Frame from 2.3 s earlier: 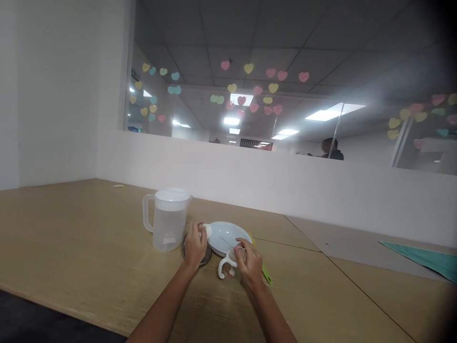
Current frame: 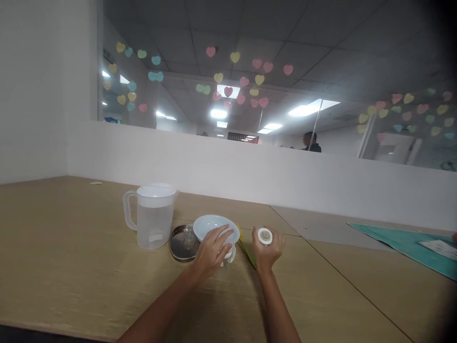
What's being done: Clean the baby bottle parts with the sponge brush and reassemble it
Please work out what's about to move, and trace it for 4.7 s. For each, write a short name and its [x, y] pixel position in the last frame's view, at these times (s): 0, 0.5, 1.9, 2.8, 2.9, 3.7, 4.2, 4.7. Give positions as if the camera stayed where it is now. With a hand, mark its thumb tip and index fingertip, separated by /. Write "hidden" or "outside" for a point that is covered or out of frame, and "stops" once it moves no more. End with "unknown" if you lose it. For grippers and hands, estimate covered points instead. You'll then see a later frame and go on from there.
white bottle collar ring: [265, 235] [237, 239] [225, 242] [227, 241] [226, 244] [226, 241] stops
baby bottle with white handles: [228, 256] [222, 253] stops
clear bottle nipple: [265, 234] [238, 237] [226, 236] stops
left hand: [230, 245]/[234, 232] [228, 241]/[231, 237] [228, 254]/[220, 223] [229, 254]/[227, 234] [230, 254]/[228, 233] [229, 255]/[223, 226] [228, 257]/[225, 227] [223, 255]/[225, 226]
right hand: [255, 227]/[260, 227] [229, 235]/[234, 233] [230, 230]/[223, 230] [237, 244]/[235, 243] [235, 245]/[233, 244] [233, 241]/[225, 233] [224, 242]/[223, 237] [219, 241]/[224, 234]

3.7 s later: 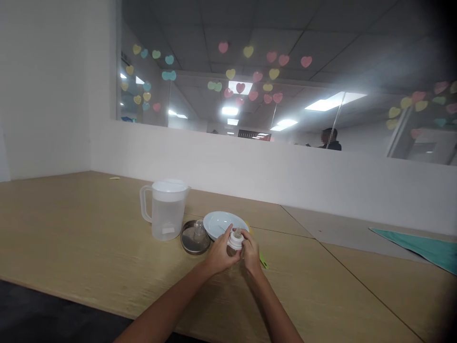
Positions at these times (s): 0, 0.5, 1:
right hand: [243, 239]/[235, 230] [234, 240]/[233, 234] [229, 238]/[234, 231]

